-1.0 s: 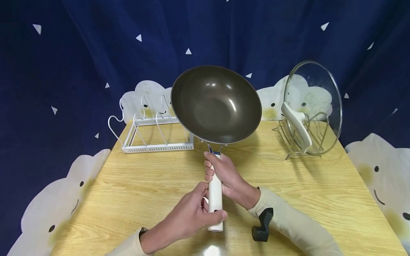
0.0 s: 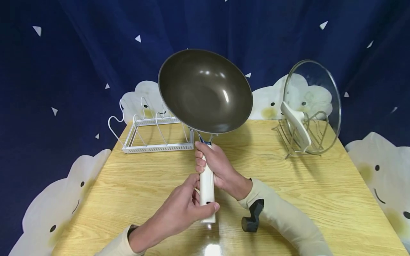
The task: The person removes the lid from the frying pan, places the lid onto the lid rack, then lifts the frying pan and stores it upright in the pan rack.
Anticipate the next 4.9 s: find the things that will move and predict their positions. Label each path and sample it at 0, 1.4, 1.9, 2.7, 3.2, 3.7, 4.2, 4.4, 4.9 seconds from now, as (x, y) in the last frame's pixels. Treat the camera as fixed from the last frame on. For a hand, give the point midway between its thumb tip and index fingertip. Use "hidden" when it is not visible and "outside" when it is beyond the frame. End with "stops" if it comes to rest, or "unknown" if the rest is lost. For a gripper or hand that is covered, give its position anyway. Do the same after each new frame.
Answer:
white frying pan with dark interior: (206, 95) (179, 77) (171, 73) (156, 66) (151, 64) (146, 64) (149, 64) (149, 66) (153, 73)
left hand: (214, 196) (198, 183) (195, 179) (188, 174) (185, 172) (182, 171) (184, 174) stops
right hand: (199, 147) (182, 137) (178, 135) (169, 132) (166, 130) (163, 130) (164, 130) stops

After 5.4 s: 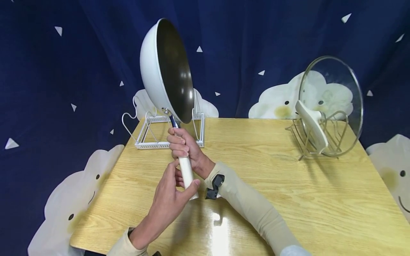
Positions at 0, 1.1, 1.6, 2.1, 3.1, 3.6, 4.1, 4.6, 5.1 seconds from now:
white frying pan with dark interior: (167, 75) (171, 83) (173, 84) (175, 86) (177, 92) (178, 94) (179, 97) (180, 99) (180, 100)
left hand: (194, 172) (195, 175) (197, 175) (199, 176) (199, 176) (199, 178) (200, 180) (201, 183) (201, 184)
right hand: (176, 131) (179, 134) (182, 135) (184, 137) (185, 139) (186, 140) (187, 143) (187, 145) (188, 147)

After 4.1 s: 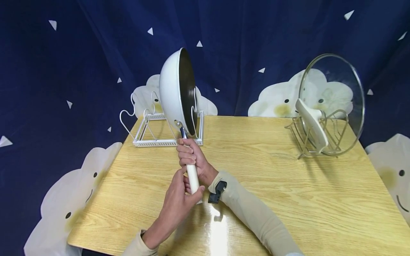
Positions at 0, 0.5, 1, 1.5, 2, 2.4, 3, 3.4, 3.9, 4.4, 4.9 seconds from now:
white frying pan with dark interior: (178, 95) (179, 97) (179, 98) (180, 99) (181, 100) stops

